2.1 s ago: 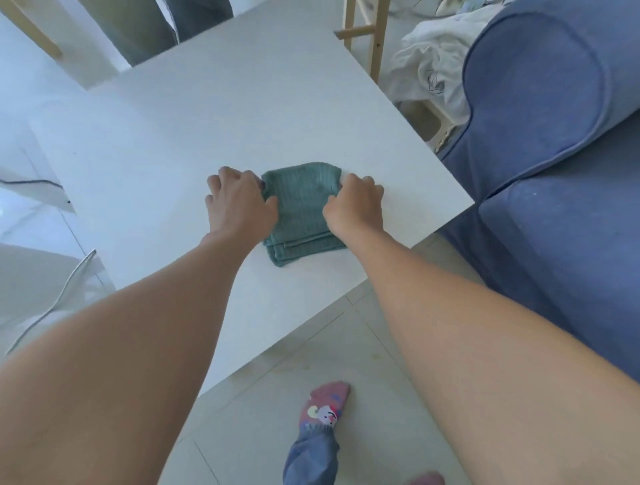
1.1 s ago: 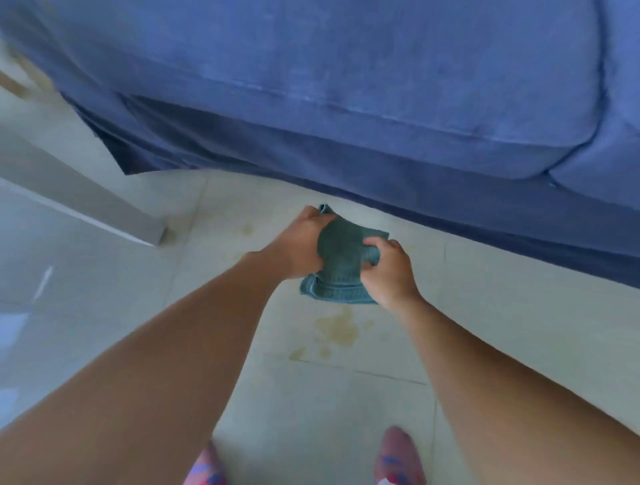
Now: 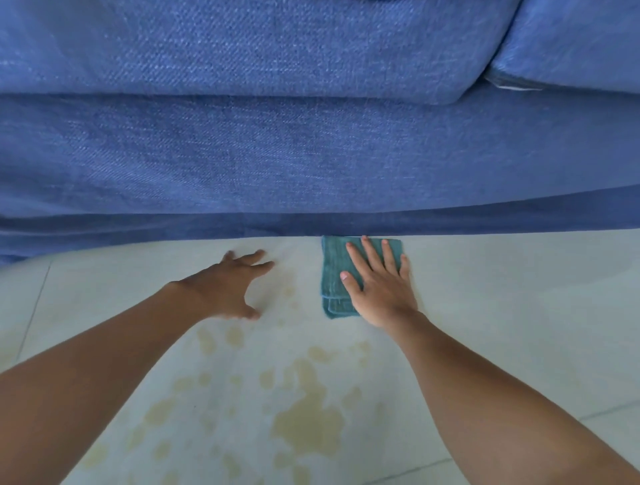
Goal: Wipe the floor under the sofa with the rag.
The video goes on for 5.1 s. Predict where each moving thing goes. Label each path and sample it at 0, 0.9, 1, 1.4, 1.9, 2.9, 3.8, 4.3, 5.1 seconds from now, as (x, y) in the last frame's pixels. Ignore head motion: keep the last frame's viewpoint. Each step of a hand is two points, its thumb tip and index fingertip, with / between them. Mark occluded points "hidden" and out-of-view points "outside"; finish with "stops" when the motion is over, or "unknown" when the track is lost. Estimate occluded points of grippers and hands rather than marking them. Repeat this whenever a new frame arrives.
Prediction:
teal folded rag: (360, 276) (380, 428) (387, 402) (360, 300) (301, 268) (368, 386) (310, 424) (380, 480) (321, 445)
left hand: (254, 316)/(273, 259) (255, 315)/(271, 266) (255, 315)/(266, 265) (228, 315)/(225, 270) (219, 317)/(214, 266) (131, 484)/(199, 346) outside/(158, 347) outside/(161, 344) (118, 476)/(173, 357)
right hand: (348, 271)/(351, 242) (349, 427)/(381, 393) (362, 398)/(395, 365) (340, 301)/(361, 269) (280, 267)/(287, 235) (351, 391)/(368, 343) (287, 434)/(306, 375) (350, 479)/(390, 446) (288, 458)/(327, 406)

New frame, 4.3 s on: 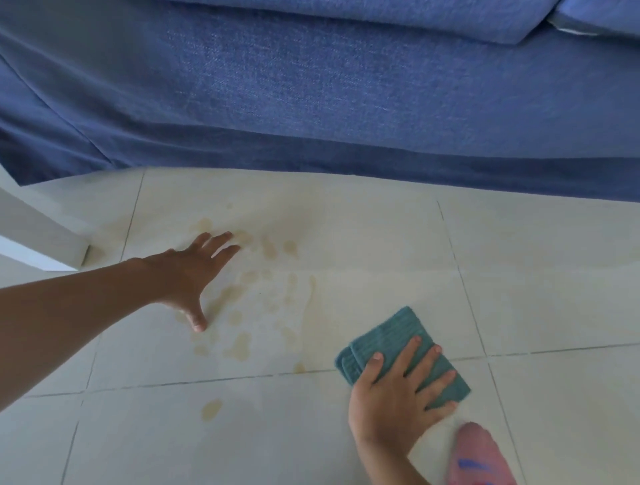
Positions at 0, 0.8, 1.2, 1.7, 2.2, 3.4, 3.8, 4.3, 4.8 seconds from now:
teal folded rag: (402, 367) (357, 336) (319, 379) (235, 398) (228, 387) (340, 278) (285, 278) (261, 256) (228, 234)
left hand: (200, 336)/(237, 242) (208, 327)/(246, 253) (167, 348)/(213, 264) (156, 336)/(200, 258) (135, 341)/(172, 258) (142, 339)/(157, 254) (140, 342)/(142, 267) (142, 343)/(137, 255) (143, 342)/(136, 253)
right hand: (380, 358)/(412, 344) (333, 336)/(364, 309) (293, 400)/(313, 356) (193, 424)/(195, 367) (192, 407)/(193, 354) (318, 283)/(326, 249) (262, 288)/(257, 252) (239, 270)/(235, 236) (206, 245)/(205, 213)

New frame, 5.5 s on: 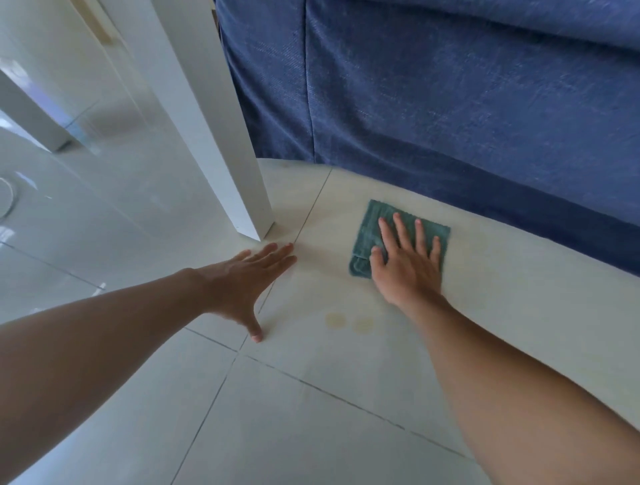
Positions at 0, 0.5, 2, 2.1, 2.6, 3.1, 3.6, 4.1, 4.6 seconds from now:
teal folded rag: (400, 245) (394, 260) (344, 341) (344, 361) (490, 387) (496, 412) (421, 415) (509, 465) (516, 454)
left hand: (266, 341)/(294, 250) (265, 341)/(290, 252) (260, 340)/(290, 258) (259, 343)/(295, 257) (255, 343)/(309, 255) (253, 342)/(309, 255) (252, 345)/(308, 258) (258, 344)/(308, 257) (266, 340)/(317, 255)
right hand: (381, 247)/(387, 218) (373, 262)/(383, 232) (317, 355)/(325, 312) (324, 383)/(320, 335) (457, 383)/(483, 356) (462, 414)/(488, 392) (382, 401)/(419, 361) (483, 423)/(532, 419) (496, 423)/(541, 416)

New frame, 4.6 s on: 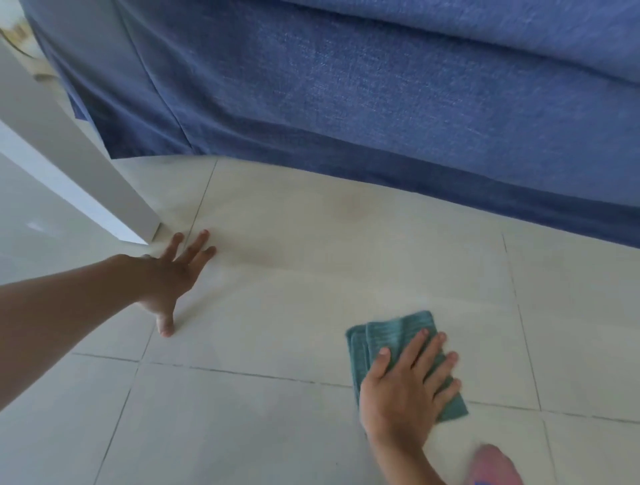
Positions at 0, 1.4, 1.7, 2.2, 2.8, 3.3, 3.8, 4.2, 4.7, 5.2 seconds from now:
teal folded rag: (404, 372) (353, 235) (331, 278) (409, 301) (265, 334) (333, 308) (305, 327) (317, 331) (390, 294) (499, 339)
left hand: (167, 339)/(210, 245) (318, 233)/(321, 231) (256, 286)/(279, 235) (233, 305)/(266, 232) (176, 308)/(211, 246) (212, 297)/(237, 244) (275, 299)/(289, 263) (308, 287)/(309, 280) (345, 284)/(355, 251) (325, 283)/(337, 254)
right hand: (385, 353)/(422, 337) (381, 261)/(375, 255) (338, 264)/(352, 239) (394, 298)/(424, 277) (244, 342)/(262, 291) (314, 307)/(339, 274) (324, 299)/(324, 273) (357, 304)/(350, 298) (367, 300)/(381, 268) (464, 328)/(493, 310)

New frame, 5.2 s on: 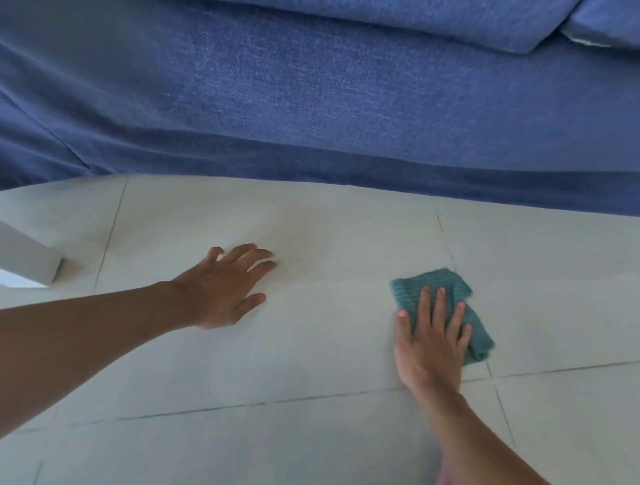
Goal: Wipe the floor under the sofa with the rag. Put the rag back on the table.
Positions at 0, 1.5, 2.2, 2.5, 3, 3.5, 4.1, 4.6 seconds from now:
teal folded rag: (443, 317) (254, 296) (260, 269) (275, 227) (281, 334) (292, 252) (278, 426) (281, 290)
left hand: (263, 294)/(274, 261) (246, 252)/(253, 254) (224, 281)/(235, 237) (236, 238)/(249, 223) (241, 348)/(254, 344) (255, 265)/(270, 265) (234, 412)/(253, 409) (242, 296)/(255, 294)
right hand: (410, 313)/(435, 290) (279, 293)/(277, 270) (283, 243)/(273, 229) (303, 229)/(295, 219) (309, 351)/(297, 347) (325, 284)/(318, 273) (326, 418)/(312, 406) (314, 305)/(308, 298)

